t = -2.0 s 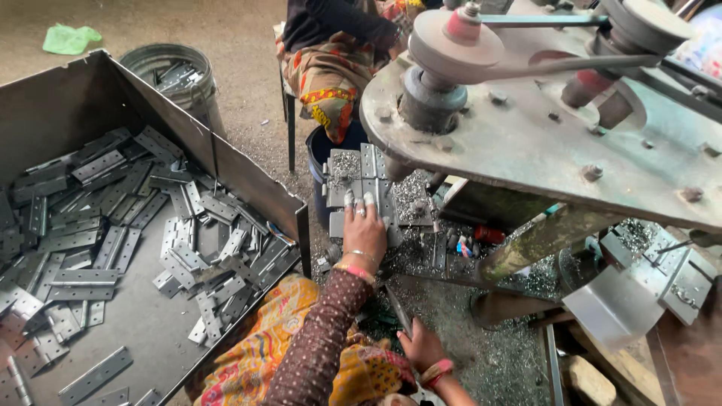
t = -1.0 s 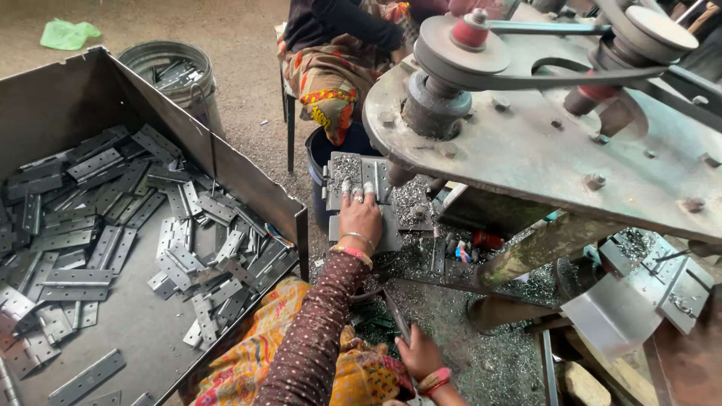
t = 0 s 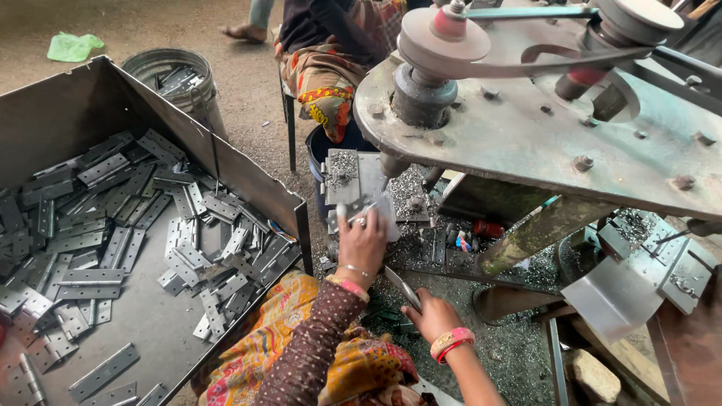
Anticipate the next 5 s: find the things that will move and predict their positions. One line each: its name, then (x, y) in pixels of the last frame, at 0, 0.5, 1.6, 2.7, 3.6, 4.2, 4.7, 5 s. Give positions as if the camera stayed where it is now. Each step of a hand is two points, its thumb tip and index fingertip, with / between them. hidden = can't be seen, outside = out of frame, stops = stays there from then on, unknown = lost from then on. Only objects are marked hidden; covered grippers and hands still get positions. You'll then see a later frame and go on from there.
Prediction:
metal lever handle: (403, 286) (405, 290) (405, 290) (403, 285) (408, 295) (425, 277) (410, 282) (409, 284)
steel hinge: (367, 211) (382, 214) (376, 196) (372, 180) (373, 172) stops
steel hinge: (188, 263) (188, 263) (188, 263) (188, 263) (178, 264) (172, 265) (231, 214) (372, 221)
left hand: (384, 226)/(379, 217) (387, 238)/(378, 221) (380, 223)/(377, 212) (376, 218)/(371, 212) (383, 215)/(378, 207) (217, 244)/(182, 232) (250, 236)/(233, 220) (389, 246)/(370, 233)
right hand: (403, 308)/(419, 303) (406, 311)/(422, 302) (408, 318)/(422, 315) (405, 312)/(422, 308) (408, 321)/(417, 318) (444, 282)/(453, 272) (424, 289)/(432, 281) (417, 290)/(424, 283)

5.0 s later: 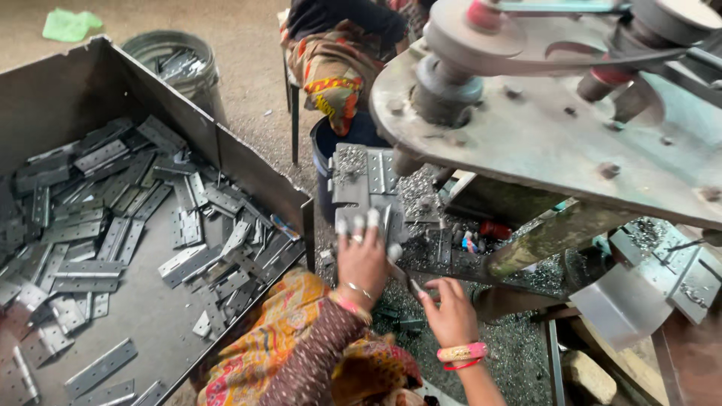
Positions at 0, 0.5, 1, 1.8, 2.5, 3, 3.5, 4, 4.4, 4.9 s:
metal lever handle: (414, 286) (402, 304) (406, 294) (405, 299) (408, 283) (414, 288) (412, 286) (402, 302) (409, 294) (412, 291)
steel hinge: (381, 173) (383, 165) (385, 156) hidden hidden hidden hidden hidden hidden hidden
steel hinge: (384, 223) (387, 204) (389, 192) (388, 177) (391, 197) (405, 214) (381, 218) (390, 203) (390, 193) (389, 182)
left hand: (396, 247)/(378, 233) (385, 225)/(380, 209) (391, 215)/(384, 208) (386, 215)/(383, 210) (386, 236)/(380, 230) (409, 235)/(405, 230) (387, 237)/(361, 216) (386, 228)/(383, 209) (394, 219)/(385, 204) (388, 210)/(384, 201)
right hand: (422, 292)/(430, 286) (406, 322)/(418, 314) (407, 321)/(420, 318) (405, 324)/(416, 320) (420, 299)/(434, 291) (428, 292)/(445, 276) (428, 296)/(441, 281) (403, 322)/(414, 317) (409, 325)/(420, 325) (415, 322)/(426, 317)

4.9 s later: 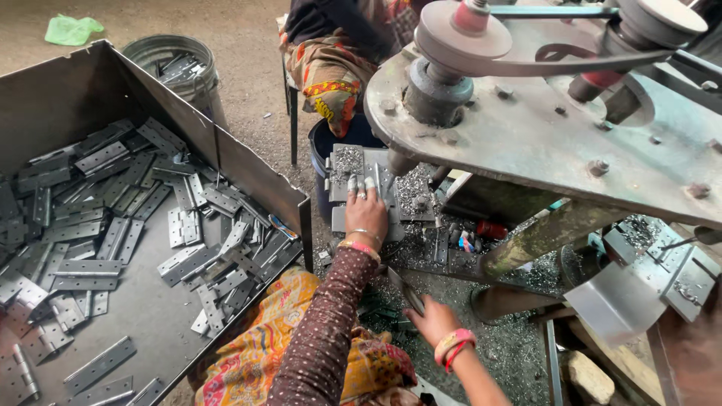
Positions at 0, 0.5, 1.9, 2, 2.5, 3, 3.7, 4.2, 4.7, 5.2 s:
metal lever handle: (405, 289) (404, 288) (415, 284) (418, 276) (420, 270) (413, 270) (417, 292) (405, 283) stops
steel hinge: (378, 180) (376, 171) (379, 166) (379, 166) (379, 166) (379, 166) (379, 166) (379, 166) (377, 162) (375, 152)
steel hinge: (196, 265) (196, 265) (196, 265) (196, 265) (187, 264) (184, 272) (367, 228) (388, 217) (380, 200) (380, 189)
left hand: (379, 209)/(374, 200) (378, 210)/(375, 204) (338, 218)/(338, 199) (286, 219)/(276, 208) (199, 266)/(195, 246) (188, 286)/(183, 282) (356, 226)/(336, 217) (388, 241)/(378, 231) (382, 223)/(378, 204) (381, 210)/(378, 202)
right hand: (408, 320)/(420, 315) (406, 319)/(420, 314) (416, 309)/(429, 305) (425, 296)/(439, 288) (435, 286)/(445, 275) (426, 283)/(435, 276) (412, 298)/(422, 289) (410, 299)/(420, 289) (408, 304)/(420, 295) (408, 311)/(423, 305)

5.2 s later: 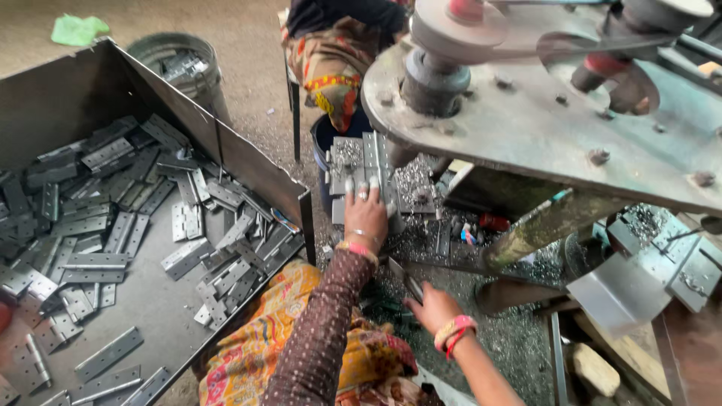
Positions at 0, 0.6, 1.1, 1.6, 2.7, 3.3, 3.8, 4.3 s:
metal lever handle: (406, 281) (407, 294) (404, 297) (408, 282) (405, 280) (407, 285) (407, 289) (407, 297)
steel hinge: (380, 186) (379, 179) (380, 171) (385, 209) (384, 205) (382, 187) (378, 181) (378, 176)
left hand: (382, 208)/(379, 200) (383, 206)/(379, 204) (381, 202)/(379, 203) (385, 249)/(383, 239) (382, 230)/(379, 209) (383, 210)/(381, 194) (382, 204)/(378, 192) (381, 211)/(378, 208)
right hand: (410, 309)/(426, 304) (408, 313)/(422, 308) (406, 319)/(420, 314) (423, 288)/(437, 276) (419, 294)/(433, 281) (409, 311)/(422, 307) (410, 315)/(424, 312) (410, 322)/(423, 319)

